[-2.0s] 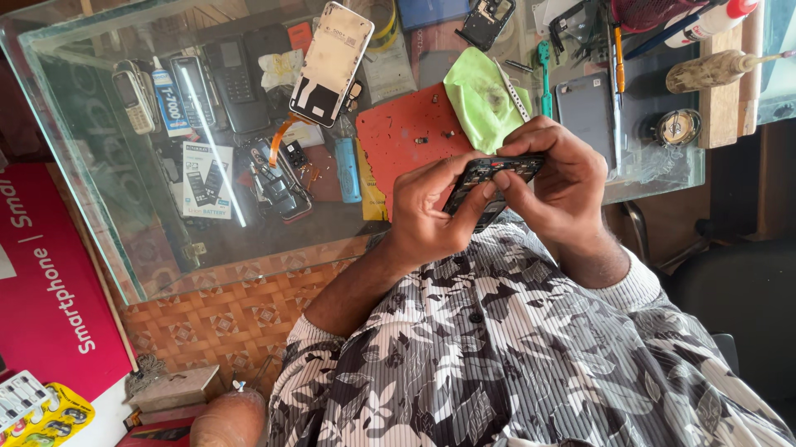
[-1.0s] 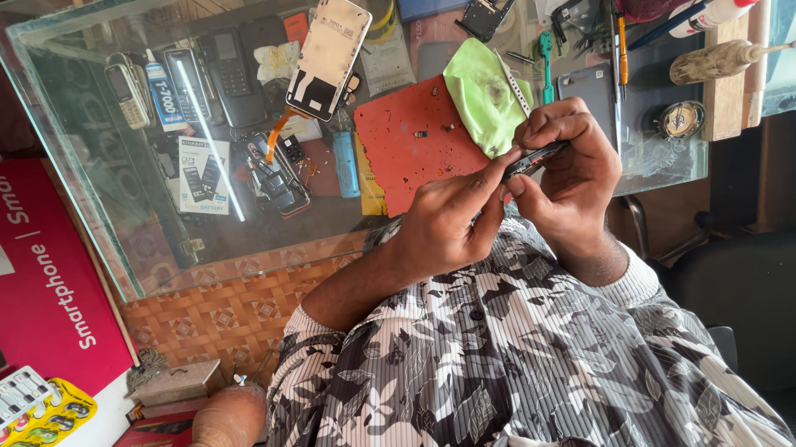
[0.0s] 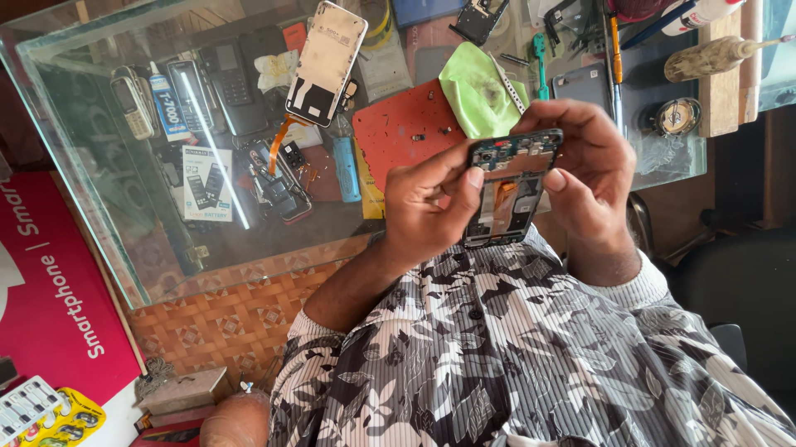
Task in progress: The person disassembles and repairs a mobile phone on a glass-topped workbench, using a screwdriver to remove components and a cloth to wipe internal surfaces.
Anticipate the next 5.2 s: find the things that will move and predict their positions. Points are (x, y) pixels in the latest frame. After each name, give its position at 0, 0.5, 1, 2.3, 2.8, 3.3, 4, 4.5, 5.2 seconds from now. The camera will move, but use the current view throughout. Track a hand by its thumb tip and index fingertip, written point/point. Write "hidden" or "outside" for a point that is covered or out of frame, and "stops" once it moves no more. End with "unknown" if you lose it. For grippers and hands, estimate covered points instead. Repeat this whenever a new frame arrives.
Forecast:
opened smartphone chassis: (507, 186) (499, 178) (495, 180) (493, 176) (491, 180) (491, 182) (490, 182) (488, 181) (492, 187)
left hand: (476, 174)/(485, 136) (460, 158)/(467, 125) (482, 162)/(468, 113) (483, 170)/(463, 125) (484, 170)/(461, 118) (485, 171)/(464, 119) (486, 172)/(466, 122) (485, 171)/(462, 124) (488, 182)/(470, 137)
right hand: (554, 173)/(541, 111) (541, 160)/(547, 140) (540, 164)/(540, 136) (534, 156)/(558, 125) (540, 141)/(551, 134) (544, 134)/(552, 132) (544, 136)/(556, 132) (531, 155)/(535, 132) (540, 165)/(545, 151)

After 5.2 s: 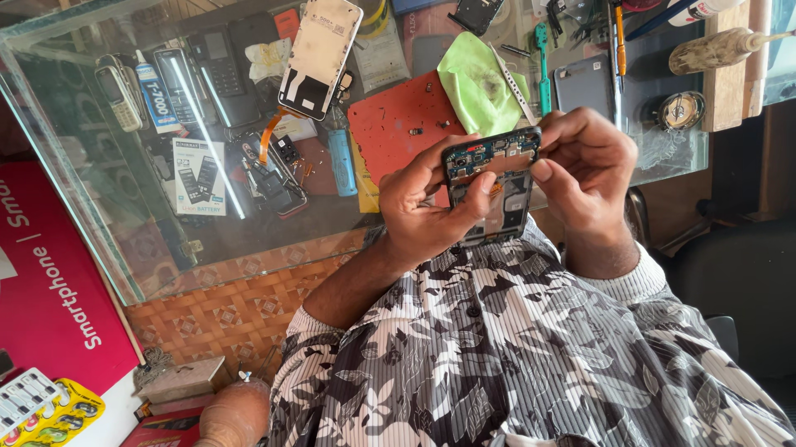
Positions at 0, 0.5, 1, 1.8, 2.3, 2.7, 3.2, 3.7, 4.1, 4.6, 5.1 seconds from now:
opened smartphone chassis: (493, 185) (495, 192) (495, 193) (500, 195) (508, 197) (475, 173) (370, 183) (377, 190) (397, 182) (427, 182) (427, 181)
tiny camera module: (415, 130) (415, 130) (415, 130) (415, 130) (415, 130) (415, 130) (415, 130) (408, 132) (443, 132) (454, 137) (452, 136)
left hand: (488, 180)/(470, 134) (492, 192)/(476, 147) (495, 196)/(471, 146) (501, 199)/(483, 166) (508, 204)/(493, 179) (464, 166)/(451, 126) (353, 153)/(350, 140) (365, 161)/(357, 140) (398, 159)/(385, 131) (436, 157)/(424, 123) (437, 156)/(425, 122)
right hand: (542, 162)/(546, 147) (549, 168)/(552, 151) (542, 166)/(555, 161) (557, 168)/(556, 158) (559, 169)/(559, 158) (552, 141)/(536, 121) (468, 126)/(477, 106) (416, 136)/(417, 129) (451, 136)/(452, 125) (459, 138)/(461, 128) (466, 132)/(456, 124)

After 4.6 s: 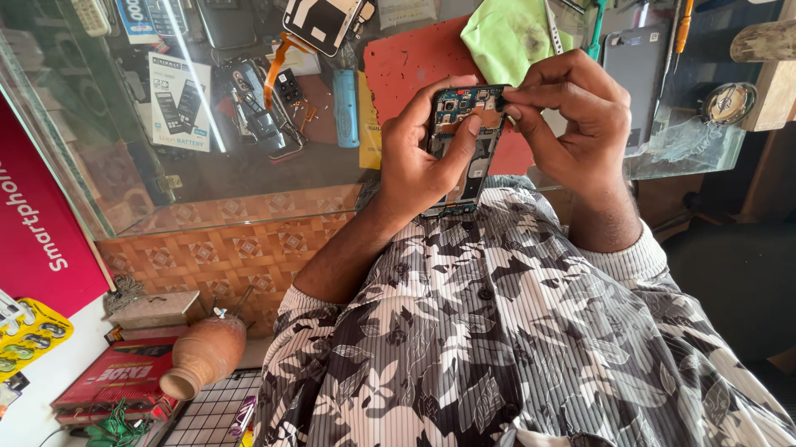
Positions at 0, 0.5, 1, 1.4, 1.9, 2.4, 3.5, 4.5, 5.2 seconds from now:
opened smartphone chassis: (461, 150) (462, 149) (469, 151) (471, 149) (485, 147) (493, 136) (494, 135) (405, 170) (445, 160)
light green cloth: (512, 35) (512, 35) (512, 35) (512, 35) (512, 35) (512, 35) (512, 35) (555, 49) (492, 106)
tiny camera module: (501, 102) (502, 100) (513, 91) (514, 114) hidden hidden hidden hidden hidden
left hand: (477, 123)/(471, 80) (478, 121)/(472, 79) (484, 124)/(479, 81) (502, 132)/(482, 107) (506, 136)/(489, 110) (512, 137)/(497, 111) (514, 139)/(494, 110) (407, 79)/(433, 85) (442, 70)/(467, 66)
right hand: (507, 104)/(513, 92) (518, 98)/(511, 86) (518, 95)/(524, 71) (522, 122)/(524, 105) (524, 127)/(530, 106) (527, 120)/(536, 100) (537, 115)/(537, 104) (561, 72)/(576, 85) (472, 94)/(478, 87)

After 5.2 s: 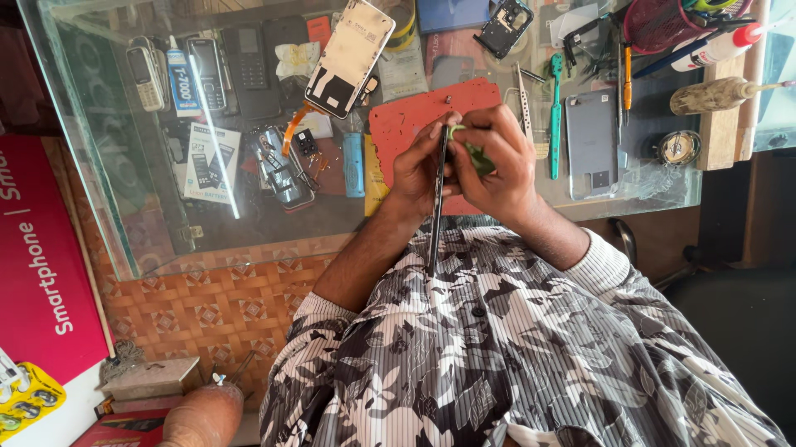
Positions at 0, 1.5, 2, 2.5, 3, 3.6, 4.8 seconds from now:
opened smartphone chassis: (438, 199) (415, 191) (442, 170) (459, 176) (455, 165) (480, 141) (460, 164)
light green cloth: (474, 151) (523, 144) (510, 143) (496, 129) (489, 136) (525, 146) (507, 157)
tiny camera module: hidden hidden hidden hidden hidden (496, 109) (506, 131)
left hand: (432, 126)/(453, 122) (415, 123)/(441, 132) (439, 110)/(427, 108) (459, 135)/(450, 107) (449, 125)/(431, 93) (481, 152)/(460, 89) (469, 134)/(451, 103)
right hand: (456, 141)/(460, 134) (538, 122)/(500, 139) (512, 121)/(513, 116) (492, 135)/(484, 122) (491, 152)/(481, 139) (500, 143)/(507, 145) (513, 127)/(512, 123)

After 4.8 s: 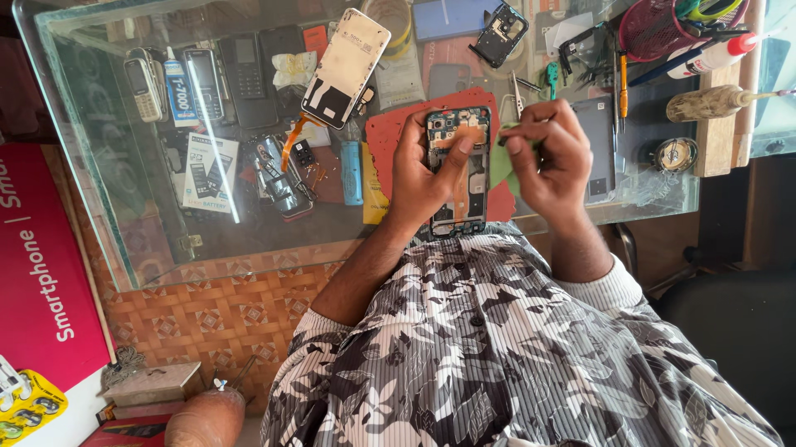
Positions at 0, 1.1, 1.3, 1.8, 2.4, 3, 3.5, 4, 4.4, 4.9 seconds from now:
opened smartphone chassis: (458, 171) (459, 181) (455, 183) (461, 181) (464, 182) (462, 183) (461, 186) (472, 178) (477, 173) (479, 176)
light green cloth: (504, 165) (514, 135) (505, 142) (506, 168) (511, 154) (503, 156) (498, 182) (500, 187) stops
tiny camera module: (502, 139) (489, 135) (484, 139) (497, 135) (495, 132) (490, 136) (489, 145) hidden hidden hidden
left hand: (466, 142)/(448, 112) (481, 146)/(463, 129) (479, 143)/(460, 131) (480, 144)/(464, 128) (482, 144)/(468, 128) (480, 143)/(460, 136) (480, 145)/(463, 143) (486, 157)/(472, 143) (491, 163)/(478, 147) (493, 167)/(479, 149)
right hand: (509, 135)/(508, 131) (496, 140)/(495, 124) (489, 148)/(489, 129) (504, 137)/(501, 122) (500, 135)/(506, 126) (496, 142)/(502, 135) (485, 155)/(492, 149) (498, 157)/(504, 150) (499, 161)/(505, 149) (504, 163)/(510, 154)

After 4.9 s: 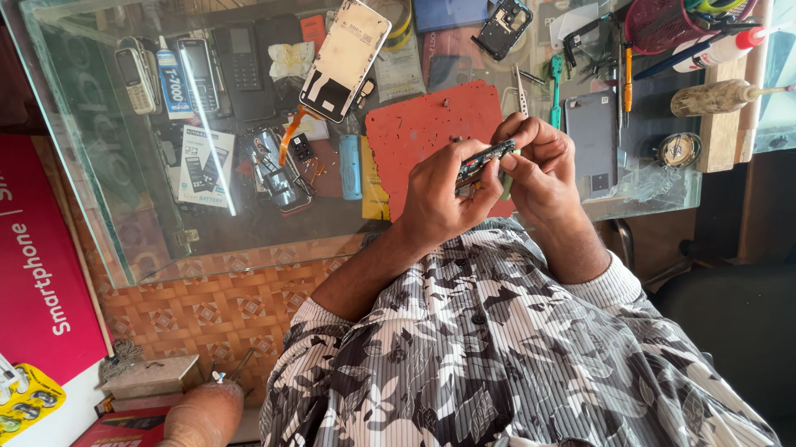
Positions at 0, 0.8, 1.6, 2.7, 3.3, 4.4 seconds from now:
light green cloth: (506, 184) (507, 183) (507, 175) (503, 150) (510, 163) (523, 153)
left hand: (496, 164)/(483, 146) (494, 161)/(477, 142) (499, 163)/(482, 146) (499, 162)/(465, 156) (492, 158)/(469, 145) (478, 158)/(480, 146)

